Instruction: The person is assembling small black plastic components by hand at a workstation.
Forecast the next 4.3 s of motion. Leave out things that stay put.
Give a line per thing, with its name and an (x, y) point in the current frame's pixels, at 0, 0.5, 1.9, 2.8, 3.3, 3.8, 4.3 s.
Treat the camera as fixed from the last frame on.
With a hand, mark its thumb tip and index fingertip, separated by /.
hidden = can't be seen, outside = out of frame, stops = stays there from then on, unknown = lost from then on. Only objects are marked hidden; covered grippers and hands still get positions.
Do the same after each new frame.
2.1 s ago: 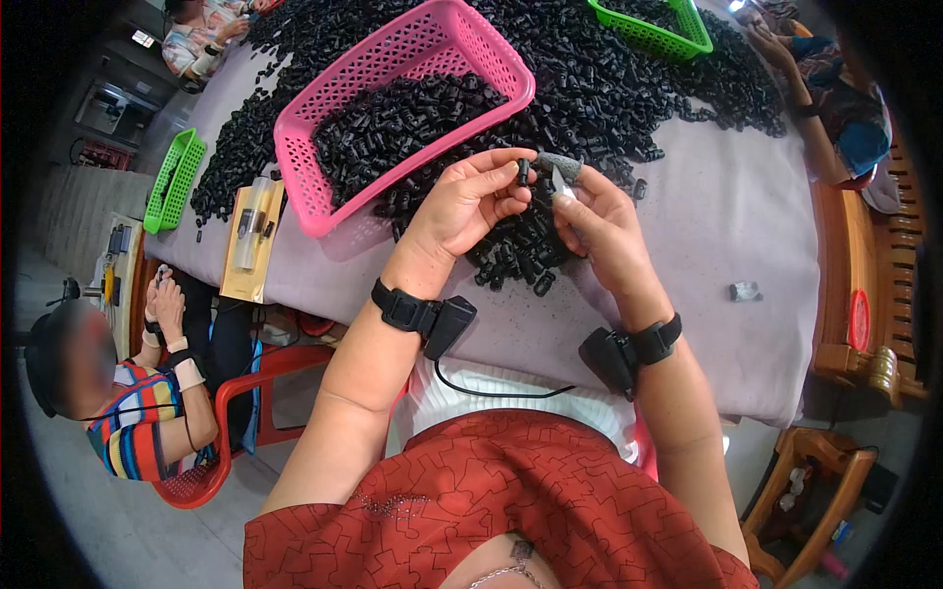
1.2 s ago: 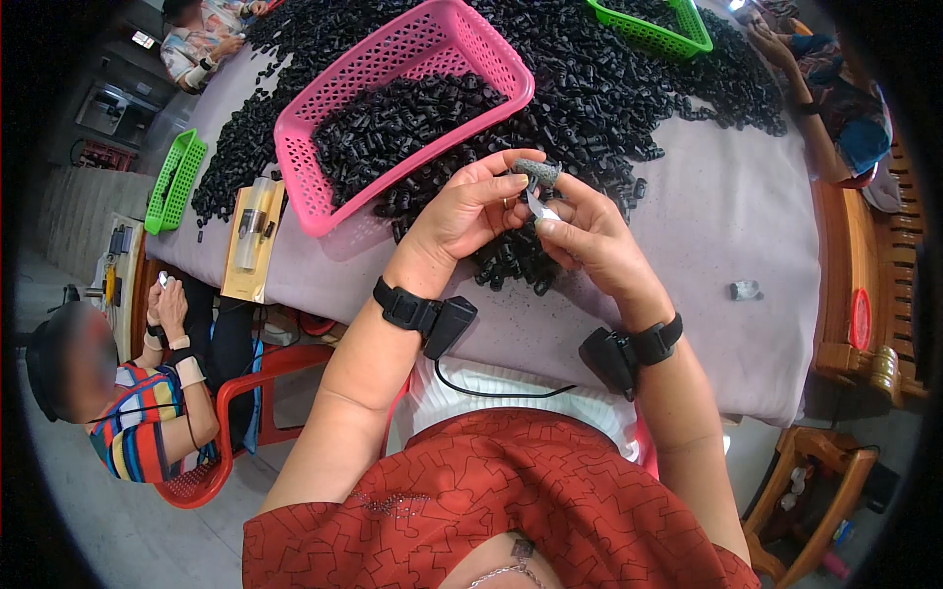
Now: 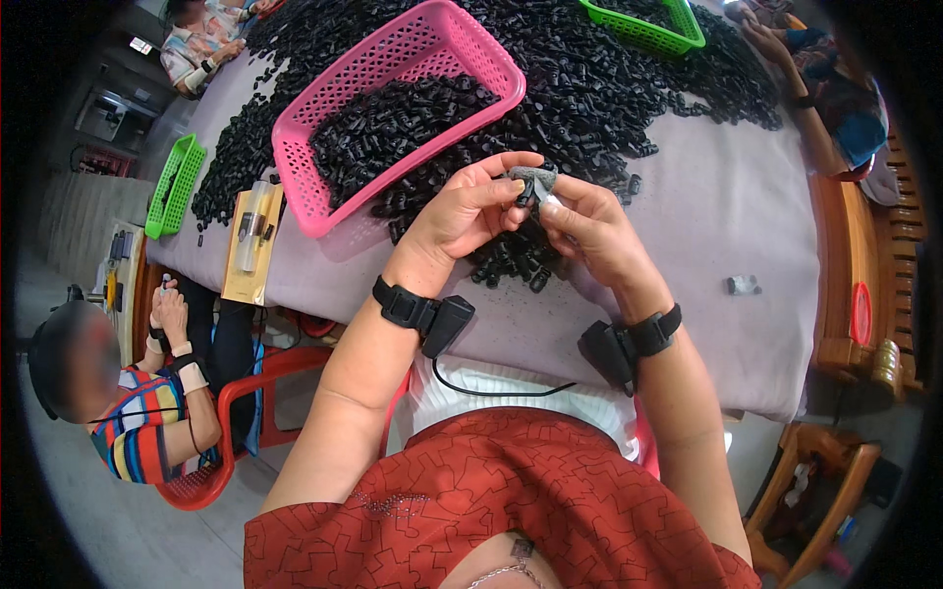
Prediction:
small trimming knife: (547, 199) (535, 212) (543, 204) (542, 208) (553, 199) (571, 191) (562, 189)
left hand: (516, 182)/(539, 159) (513, 177)/(533, 152) (516, 180)/(538, 156) (514, 180)/(539, 154) (526, 180)/(550, 158) (433, 124)/(426, 100) (472, 119)/(465, 104)
right hand: (540, 207)/(523, 177) (536, 223)/(516, 175) (539, 209)/(521, 180) (540, 218)/(522, 177) (546, 201)/(531, 183) (562, 192)/(547, 164) (555, 194)/(540, 179)

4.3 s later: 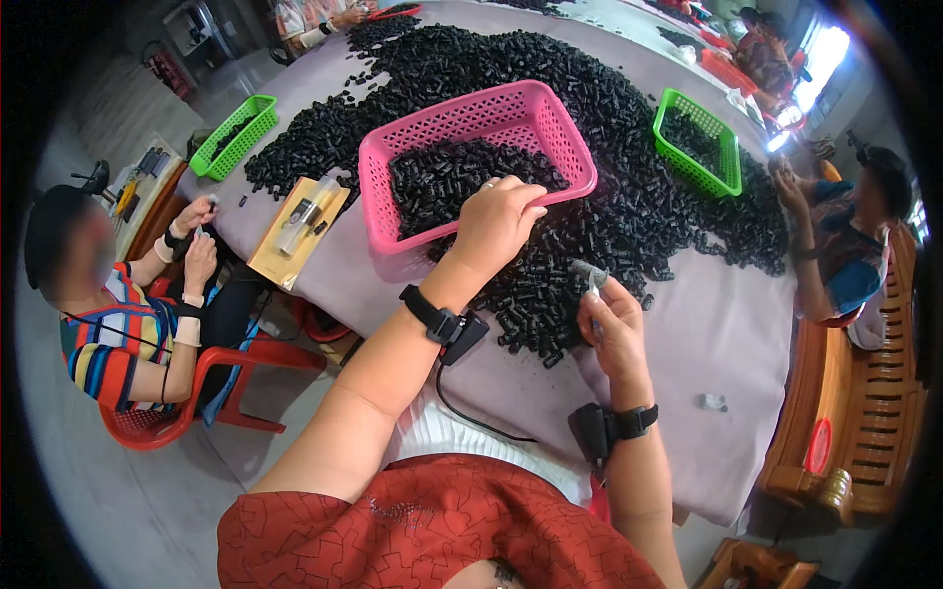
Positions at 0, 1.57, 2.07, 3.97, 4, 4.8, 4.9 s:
pink plastic basket: (474, 162) (476, 163) (501, 156) (500, 171) stops
small trimming knife: (594, 290) (594, 282) (594, 285) (618, 274) stops
small black plastic component: hidden hidden hidden (575, 389) (575, 389) (580, 319) (581, 310)
left hand: (544, 210)/(543, 194) (481, 232)/(480, 206) (493, 227)/(506, 198) (566, 267)/(571, 259) (567, 266)/(572, 258) (572, 406)/(580, 396) (571, 395)/(579, 384)
right hand: (588, 292)/(578, 276) (591, 283)/(580, 275) (591, 284)/(582, 283) (609, 282)/(605, 275) stops

